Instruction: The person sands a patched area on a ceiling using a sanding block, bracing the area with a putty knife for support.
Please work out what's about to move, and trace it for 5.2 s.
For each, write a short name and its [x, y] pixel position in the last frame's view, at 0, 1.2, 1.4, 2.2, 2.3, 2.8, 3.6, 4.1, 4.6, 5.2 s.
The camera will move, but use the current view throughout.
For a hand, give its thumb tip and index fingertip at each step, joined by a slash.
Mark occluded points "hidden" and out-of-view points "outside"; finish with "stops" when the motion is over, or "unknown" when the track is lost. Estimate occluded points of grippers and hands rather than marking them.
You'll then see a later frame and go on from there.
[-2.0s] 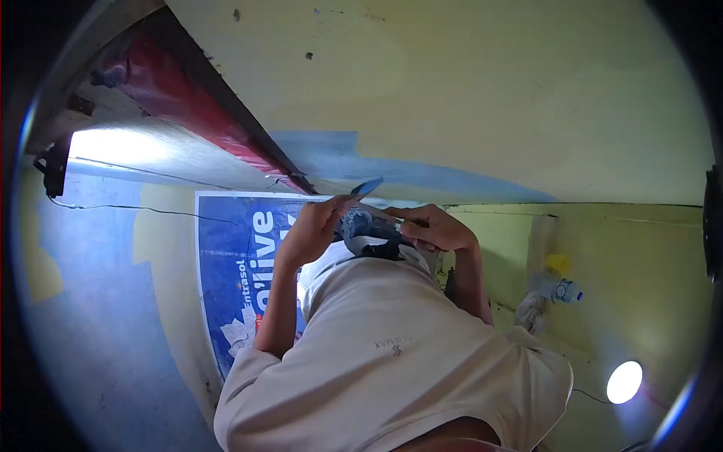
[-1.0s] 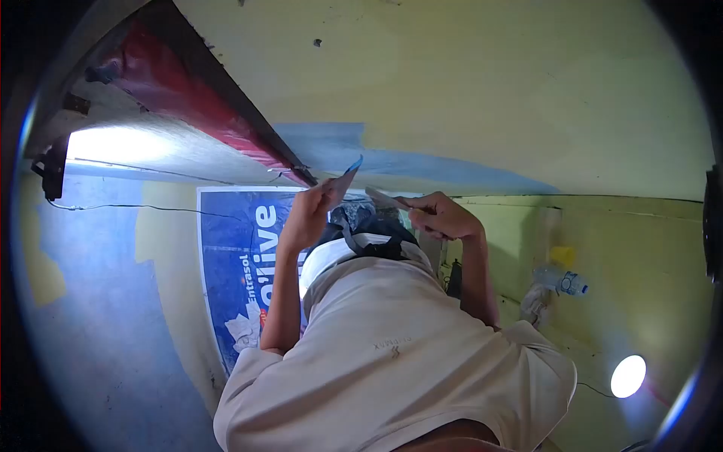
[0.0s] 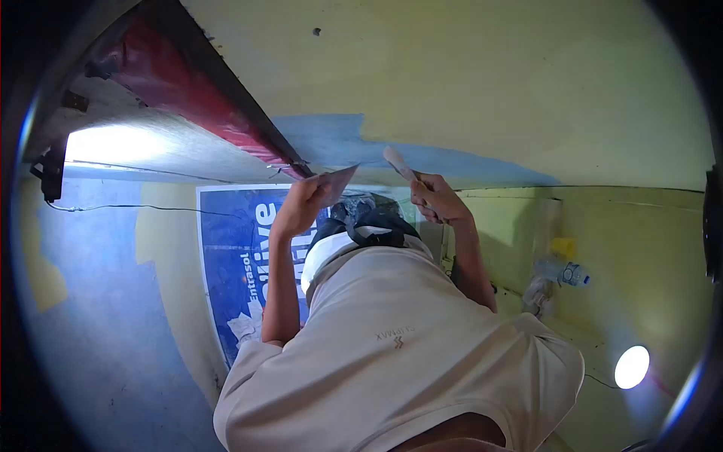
wide flat metal scraper blade: [337, 184] [313, 192] [313, 192] [315, 190] [316, 189] [314, 193] stops
narrow putty knife with handle: [403, 169] [374, 161] stops
left hand: [327, 186]/[328, 182] [305, 195]/[306, 196] [306, 195]/[310, 194] [308, 194]/[306, 198] [309, 192]/[308, 196] [307, 196]/[307, 200] stops
right hand: [409, 185]/[403, 188] [364, 159]/[368, 177] [361, 158]/[365, 176] stops

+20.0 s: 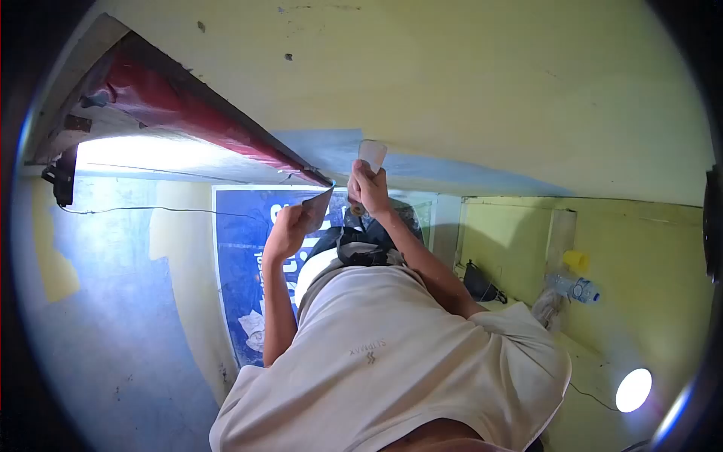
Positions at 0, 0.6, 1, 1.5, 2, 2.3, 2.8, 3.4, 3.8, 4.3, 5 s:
wide flat metal scraper blade: [316, 209] [316, 210] [315, 213] [317, 213] [319, 210] [319, 210] [321, 209] [324, 201] [341, 182] [378, 201] [372, 190]
narrow putty knife with handle: [371, 162] [371, 159] [371, 157] [373, 156] [373, 156] [372, 156] [370, 154] [369, 170] [396, 192] [394, 217] [397, 202]
left hand: [311, 211]/[307, 220] [310, 216]/[303, 224] [310, 216]/[305, 224] [311, 213]/[308, 223] [314, 212]/[310, 223] [313, 213]/[308, 223] [313, 214]/[310, 222] [318, 202]/[315, 211] [335, 199]/[343, 183] [367, 205]/[374, 196] [363, 195]/[366, 188]
right hand: [354, 159]/[360, 184] [354, 158]/[361, 185] [353, 159]/[361, 186] [356, 159]/[364, 188] [357, 158]/[365, 187] [357, 158]/[365, 186] [354, 154]/[363, 183] [358, 176]/[372, 198] [395, 205]/[401, 217] [398, 233]/[399, 239] [401, 210]/[397, 222]

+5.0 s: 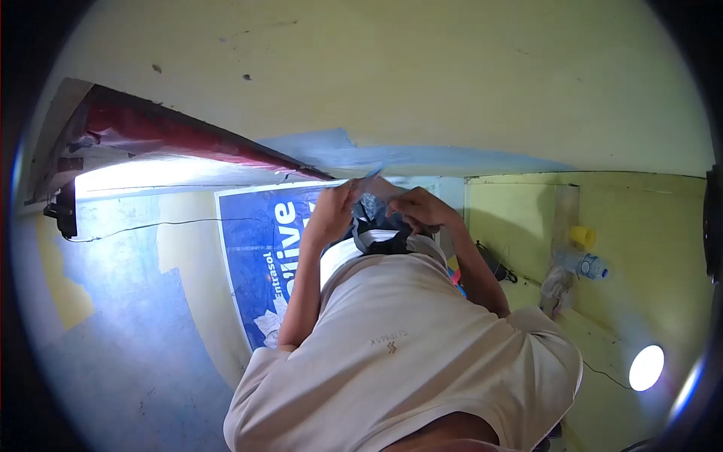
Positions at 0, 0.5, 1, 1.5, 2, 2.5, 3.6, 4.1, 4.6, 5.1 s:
wide flat metal scraper blade: [363, 185] [360, 181] [352, 201] [317, 207] [307, 210] [307, 211] [316, 207] stops
narrow putty knife with handle: [391, 194] [405, 191] [399, 179] [365, 163] stops
left hand: [354, 191]/[357, 184] [352, 198]/[354, 190] [342, 208]/[344, 201] [313, 214]/[316, 216] [304, 215]/[308, 216] stops
right hand: [395, 201]/[392, 214] [407, 200]/[405, 208] [398, 188]/[404, 201] [359, 166]/[362, 186] [358, 168]/[358, 189] [359, 166]/[358, 187] [356, 166]/[352, 186] stops

